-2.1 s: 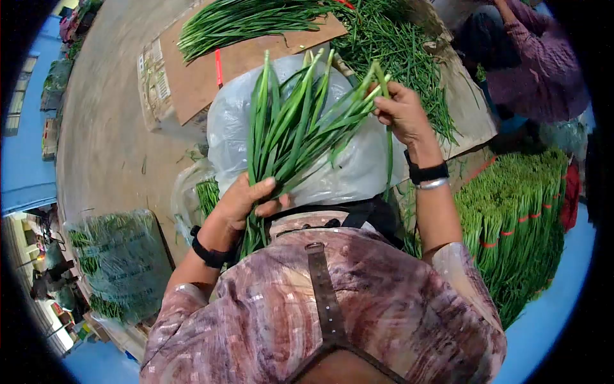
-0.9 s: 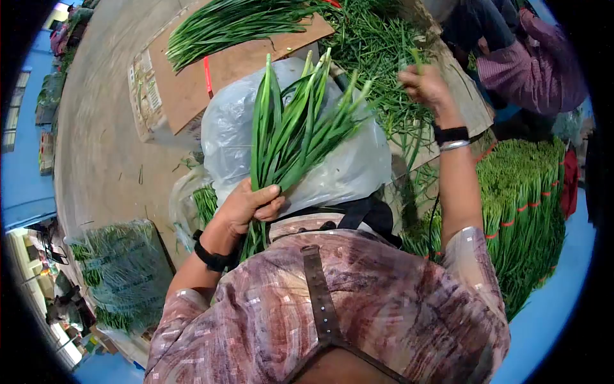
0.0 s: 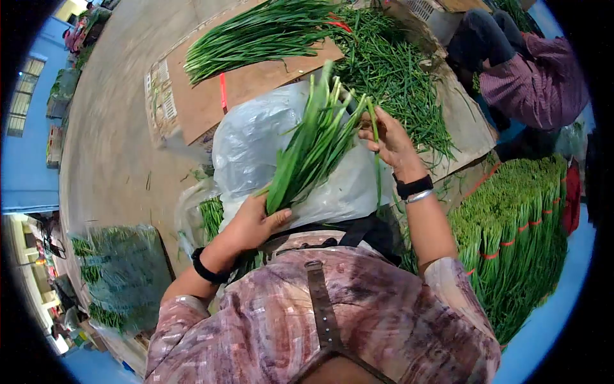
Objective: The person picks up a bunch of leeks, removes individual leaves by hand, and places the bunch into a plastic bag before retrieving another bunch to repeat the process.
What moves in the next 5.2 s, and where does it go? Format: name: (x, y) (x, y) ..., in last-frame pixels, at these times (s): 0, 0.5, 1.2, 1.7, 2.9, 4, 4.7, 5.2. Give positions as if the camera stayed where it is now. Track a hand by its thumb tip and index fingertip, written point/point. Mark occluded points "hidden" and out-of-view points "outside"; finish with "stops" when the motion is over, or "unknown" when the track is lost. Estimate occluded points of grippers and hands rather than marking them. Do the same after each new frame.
bunch of green leeks: (302, 158) (333, 163) (337, 166) (344, 146) (247, 49) (258, 71) (261, 79) (252, 69)
left hand: (291, 209)/(292, 184) (279, 202)/(306, 165) (289, 212)/(315, 174) (281, 182)/(306, 141) (285, 52)/(294, 46) (280, 89)/(297, 68) (272, 87)/(299, 71) (252, 89)/(294, 73)
right hand: (378, 107)/(363, 117) (439, 137)/(383, 110) (398, 107)/(370, 103) (423, 82)/(415, 86) (375, 86)/(356, 82) (320, 109)/(323, 111) (316, 86)/(320, 81) (281, 100)/(281, 91)

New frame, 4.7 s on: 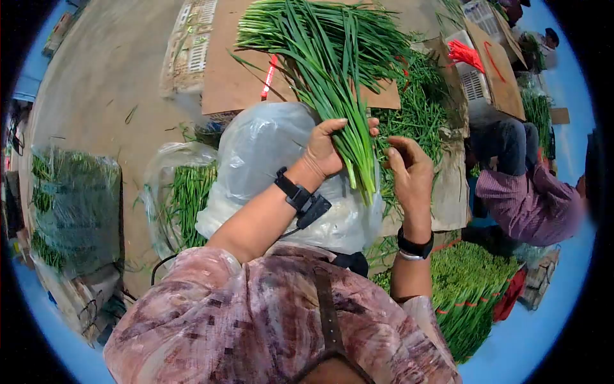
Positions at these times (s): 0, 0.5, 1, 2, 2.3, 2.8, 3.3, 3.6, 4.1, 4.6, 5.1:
bunch of green leeks: (331, 99) (328, 83) (327, 81) (336, 98) (337, 95) (342, 97) (342, 98) (340, 97) (333, 91) (336, 90) (338, 96)
left hand: (342, 117)/(369, 112) (321, 107)/(362, 110) (329, 114)/(365, 115) (342, 128)/(364, 114) (342, 130)/(369, 118) (343, 128)/(369, 119) (344, 124)/(371, 116) (347, 126)/(370, 115) (349, 125)/(369, 121) (345, 135)/(369, 122) (343, 129)/(364, 122)
right hand: (387, 148)/(390, 142) (343, 136)/(348, 127) (348, 129)/(350, 122) (367, 134)/(371, 126) (371, 130)/(373, 124) (382, 124)/(385, 122) (381, 134)/(385, 130) (358, 157)/(363, 146) (488, 177)/(487, 163) (364, 143)/(378, 124) (362, 139)/(369, 124)

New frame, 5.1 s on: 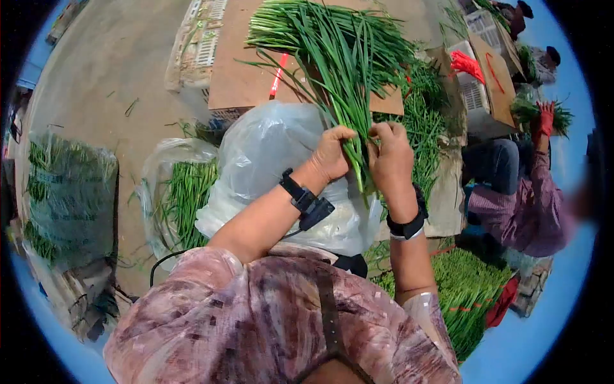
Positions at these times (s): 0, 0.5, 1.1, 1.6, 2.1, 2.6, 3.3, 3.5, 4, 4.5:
bunch of green leeks: (347, 99) (352, 98) (352, 91) (350, 91) (343, 87) (344, 99) (347, 100) (346, 97) (398, 48) (340, 2)
left hand: (350, 131)/(371, 125) (354, 119)/(372, 123) (358, 132)/(367, 120) (353, 121)/(367, 118) (350, 119)/(364, 120) (354, 118)/(373, 120) (362, 131)/(378, 121) (362, 131)/(378, 119) (396, 140)/(400, 115) (333, 41)/(344, 27)
right hand: (369, 142)/(376, 127) (366, 146)/(371, 143) (371, 144)/(372, 139) (358, 136)/(365, 134) (358, 135)/(363, 127) (433, 140)/(417, 136) (360, 182)/(368, 158) (396, 164)/(397, 153) (407, 43)/(382, 39) (318, 7)/outside

